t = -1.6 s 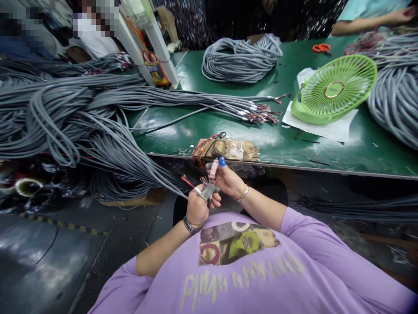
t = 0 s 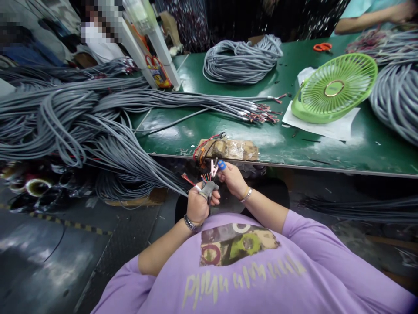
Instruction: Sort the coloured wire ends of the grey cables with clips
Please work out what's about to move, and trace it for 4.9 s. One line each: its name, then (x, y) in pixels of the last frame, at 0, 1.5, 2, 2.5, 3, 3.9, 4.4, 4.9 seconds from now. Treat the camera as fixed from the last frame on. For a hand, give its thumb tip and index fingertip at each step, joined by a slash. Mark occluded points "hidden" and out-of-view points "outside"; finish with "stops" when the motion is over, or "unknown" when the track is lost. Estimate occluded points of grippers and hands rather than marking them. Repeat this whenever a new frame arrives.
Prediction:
grey cable with coloured wire ends: (205, 181) (201, 183) (203, 180) (204, 181) (201, 189) (207, 203) (211, 198) (206, 188)
left hand: (214, 182)/(215, 188) (208, 184)/(211, 190) (210, 181)/(212, 185) (211, 181)/(213, 188) (208, 189)/(211, 193) (218, 205)/(220, 199) (223, 202)/(219, 203) (213, 190)/(213, 194)
right hand: (219, 161)/(219, 172) (219, 157)/(207, 167) (220, 160)/(213, 170) (220, 157)/(212, 166) (229, 161)/(223, 171) (206, 201)/(213, 196) (215, 196)/(217, 194) (216, 191)/(219, 190)

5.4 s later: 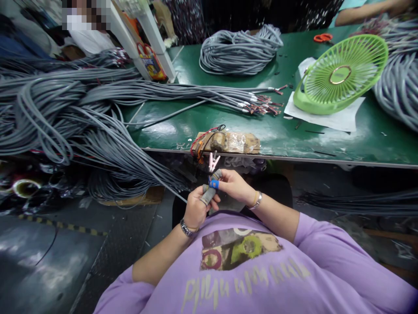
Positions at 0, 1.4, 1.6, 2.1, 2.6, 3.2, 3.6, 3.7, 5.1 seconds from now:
right hand: (210, 184)/(213, 183) (209, 187)/(212, 186) (208, 187)/(212, 187) (215, 181)/(214, 183) (211, 181)/(216, 183) (210, 182)/(212, 177) (211, 181)/(214, 175) (217, 173)/(218, 172) (220, 150)/(209, 162)

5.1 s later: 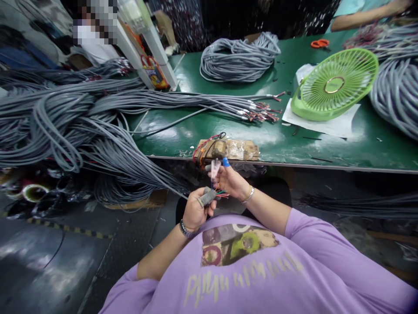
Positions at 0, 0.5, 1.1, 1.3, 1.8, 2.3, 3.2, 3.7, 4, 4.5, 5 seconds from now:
left hand: (215, 191)/(213, 200) (214, 186)/(215, 194) (215, 189)/(215, 197) (214, 191)/(214, 199) (211, 186)/(211, 193) (213, 187)/(213, 193) (213, 191)/(213, 197) (213, 191)/(214, 198) (209, 191)/(210, 198) (209, 185)/(210, 190) (208, 188)/(209, 194)
right hand: (221, 158)/(210, 169) (221, 160)/(215, 170) (223, 157)/(212, 167) (222, 158)/(211, 167) (220, 163)/(216, 171) (219, 158)/(210, 167) (210, 186)/(214, 186) (217, 181)/(219, 181) (224, 165)/(223, 171) (218, 159)/(210, 167) (223, 157)/(212, 168)

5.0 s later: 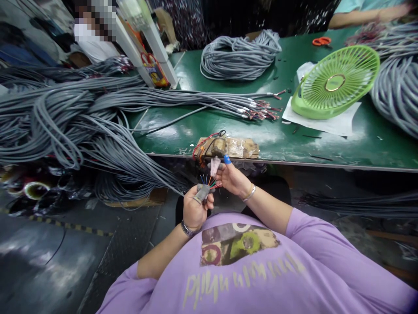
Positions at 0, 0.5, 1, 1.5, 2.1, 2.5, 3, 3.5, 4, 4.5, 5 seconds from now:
grey cable with coloured wire ends: (204, 185) (203, 181) (204, 181) (205, 181) (203, 185) (212, 189) (208, 188) (207, 187) (202, 185) (205, 180) (205, 185)
left hand: (207, 186)/(208, 192) (208, 182)/(208, 186) (209, 183)/(209, 186) (210, 183)/(210, 188) (207, 188)/(209, 192) (218, 193)/(218, 201) (215, 189)/(216, 195) (215, 188)/(216, 195) (208, 185)/(211, 190) (213, 183)/(214, 189) (211, 186)/(213, 193)
right hand: (223, 155)/(211, 166) (220, 156)/(210, 166) (217, 153)/(209, 164) (217, 153)/(209, 163) (221, 160)/(212, 176) (216, 187)/(220, 188) (220, 183)/(220, 186) (211, 184)/(217, 184) (221, 169)/(219, 179) (217, 155)/(208, 167) (219, 155)/(208, 167)

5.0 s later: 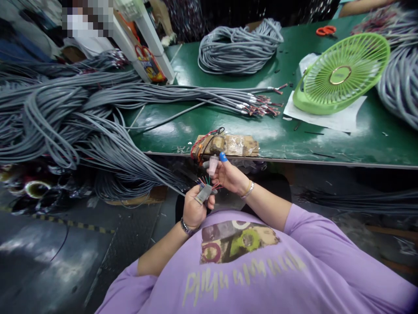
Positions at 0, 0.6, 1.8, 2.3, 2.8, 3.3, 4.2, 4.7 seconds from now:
right hand: (218, 153)/(207, 166) (216, 154)/(207, 166) (213, 186)/(215, 185) (220, 178)/(218, 181) (217, 161)/(219, 170) (218, 153)/(210, 166) (219, 156)/(210, 166) (219, 153)/(208, 163)

